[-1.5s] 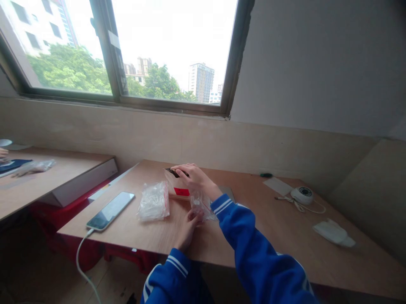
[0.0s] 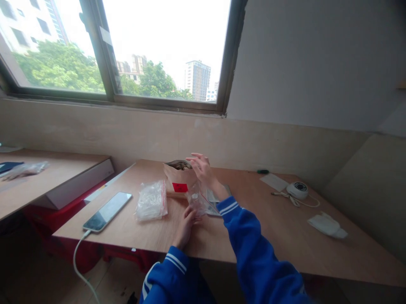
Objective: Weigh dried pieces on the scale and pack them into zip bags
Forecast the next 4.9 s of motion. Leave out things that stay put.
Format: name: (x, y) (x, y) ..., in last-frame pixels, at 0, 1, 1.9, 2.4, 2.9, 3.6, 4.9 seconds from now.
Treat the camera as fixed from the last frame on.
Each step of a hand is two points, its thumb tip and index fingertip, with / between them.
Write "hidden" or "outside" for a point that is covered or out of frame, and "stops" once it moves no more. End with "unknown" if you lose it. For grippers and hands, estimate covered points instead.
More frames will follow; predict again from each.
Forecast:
brown kraft paper pouch: (180, 180) (172, 205) (172, 205) (172, 205) (170, 202) (183, 192) (189, 181)
clear zip bag: (202, 203) (211, 202) (210, 203) (161, 194) (141, 189) (149, 197) (156, 199)
left hand: (198, 210)/(198, 206) (193, 212)/(196, 210) (198, 211)/(201, 207) (148, 187)/(151, 188) (130, 181)/(134, 179) (156, 195)/(154, 189) (162, 198)/(162, 191)
right hand: (193, 162)/(187, 162) (219, 199)/(218, 202) (220, 206)/(219, 207) (189, 226)/(188, 217) (166, 228)/(166, 209) (188, 208)/(179, 197) (247, 218)/(244, 214)

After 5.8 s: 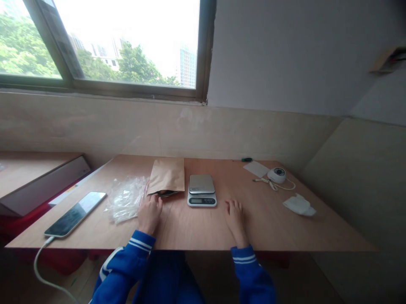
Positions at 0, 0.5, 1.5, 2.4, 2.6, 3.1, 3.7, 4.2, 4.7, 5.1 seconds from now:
brown and orange dried piece: hidden hidden (164, 199) (180, 188) (179, 189) (180, 190) (182, 190) (196, 180) stops
left hand: (159, 198)/(158, 196) (163, 195)/(159, 193) (166, 202)/(161, 200) (182, 193)/(177, 189) (181, 193)/(176, 189) (182, 195)/(178, 190) (184, 196)/(180, 192) (196, 184)/(193, 181) (188, 200)/(189, 196) (189, 199)/(188, 191)
right hand: (228, 205)/(225, 203) (229, 205)/(224, 203) (229, 206)/(225, 203) (212, 205)/(206, 200) (213, 206)/(207, 197) (208, 206)/(222, 191) (210, 205)/(220, 193) (209, 205)/(219, 194) (210, 205)/(215, 196) (211, 205)/(214, 198)

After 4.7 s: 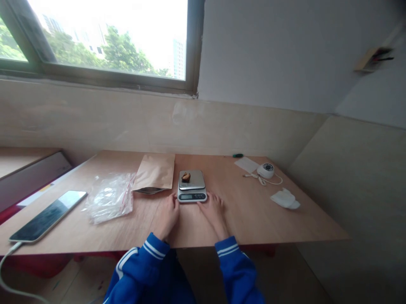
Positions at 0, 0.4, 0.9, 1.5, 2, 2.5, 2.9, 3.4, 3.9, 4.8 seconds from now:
pale lumpy dried piece: hidden hidden hidden hidden hidden (159, 187) (163, 188) (198, 182) stops
left hand: (177, 197)/(179, 193) (178, 196)/(178, 187) (157, 192)/(156, 190) (159, 184)/(159, 184) (159, 183)/(159, 182) (157, 186)/(159, 190) (161, 189)/(160, 192) (197, 181)/(196, 184) (166, 187)/(166, 188) (160, 186)/(157, 188)

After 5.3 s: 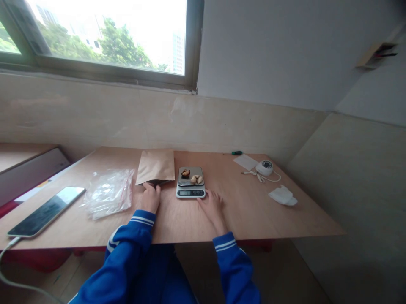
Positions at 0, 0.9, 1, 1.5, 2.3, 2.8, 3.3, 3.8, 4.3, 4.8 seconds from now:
dark flat dried piece: hidden (162, 184) (168, 182) (186, 181) stops
left hand: (158, 185)/(150, 184) (160, 189)/(159, 190) (165, 187)/(164, 187) (177, 187)/(183, 181) (147, 186)/(147, 184) (157, 183)/(153, 187) (161, 183)/(154, 185) (164, 181)/(154, 186) (161, 182)/(152, 183) (158, 187)/(150, 187)

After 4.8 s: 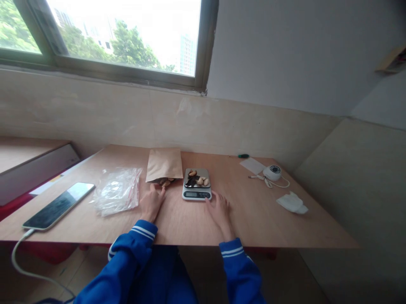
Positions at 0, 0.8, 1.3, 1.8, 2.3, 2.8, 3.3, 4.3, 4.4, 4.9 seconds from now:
clear zip bag: (118, 190) (118, 190) (118, 190) (118, 190) (118, 190) (119, 186) (120, 185) (120, 181) (131, 184) (128, 187)
dark flat dried piece: (192, 182) (190, 184) (209, 187) (227, 189) (226, 193) stops
long golden-brown dried piece: (163, 185) (167, 185) (175, 184) (192, 182) stops
left hand: (164, 187)/(156, 186) (162, 193)/(158, 190) (170, 193)/(166, 188) (188, 185)/(183, 184) (178, 183)/(174, 181) (129, 190)/(128, 186) (125, 193)/(120, 194) (130, 192)/(126, 193) (136, 196)/(131, 197) (137, 207)/(133, 202)
right hand: (207, 199)/(211, 192) (190, 187)/(189, 180) (206, 184)/(204, 180) (227, 196)/(224, 192) (228, 195)/(227, 191) (232, 196)/(230, 191) (228, 194)/(225, 189) (190, 193)/(185, 189) (169, 208)/(165, 199) (135, 203)/(138, 202)

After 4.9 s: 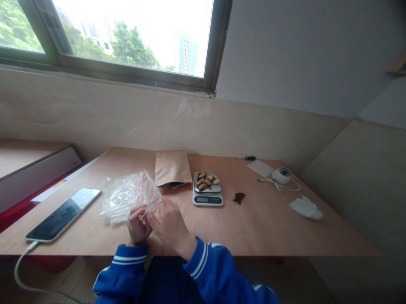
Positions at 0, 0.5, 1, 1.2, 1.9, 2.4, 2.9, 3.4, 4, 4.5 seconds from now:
brown kraft paper pouch: (173, 169) (173, 169) (172, 168) (172, 168) (168, 182) stops
clear zip bag: (140, 193) (132, 190) (126, 193) (126, 194) (122, 196) stops
left hand: (149, 214)/(145, 210) (132, 207)/(132, 197) (141, 199)/(140, 187) (146, 197)/(144, 184) (153, 199)/(155, 191) stops
right hand: (149, 211)/(151, 210) (161, 200)/(163, 192) (171, 190)/(168, 189) (171, 188)/(169, 188) (164, 206)/(162, 200) (165, 199)/(163, 194) (162, 208)/(158, 202) (211, 191)/(216, 181) (211, 178)/(215, 172) (202, 168)/(201, 164)

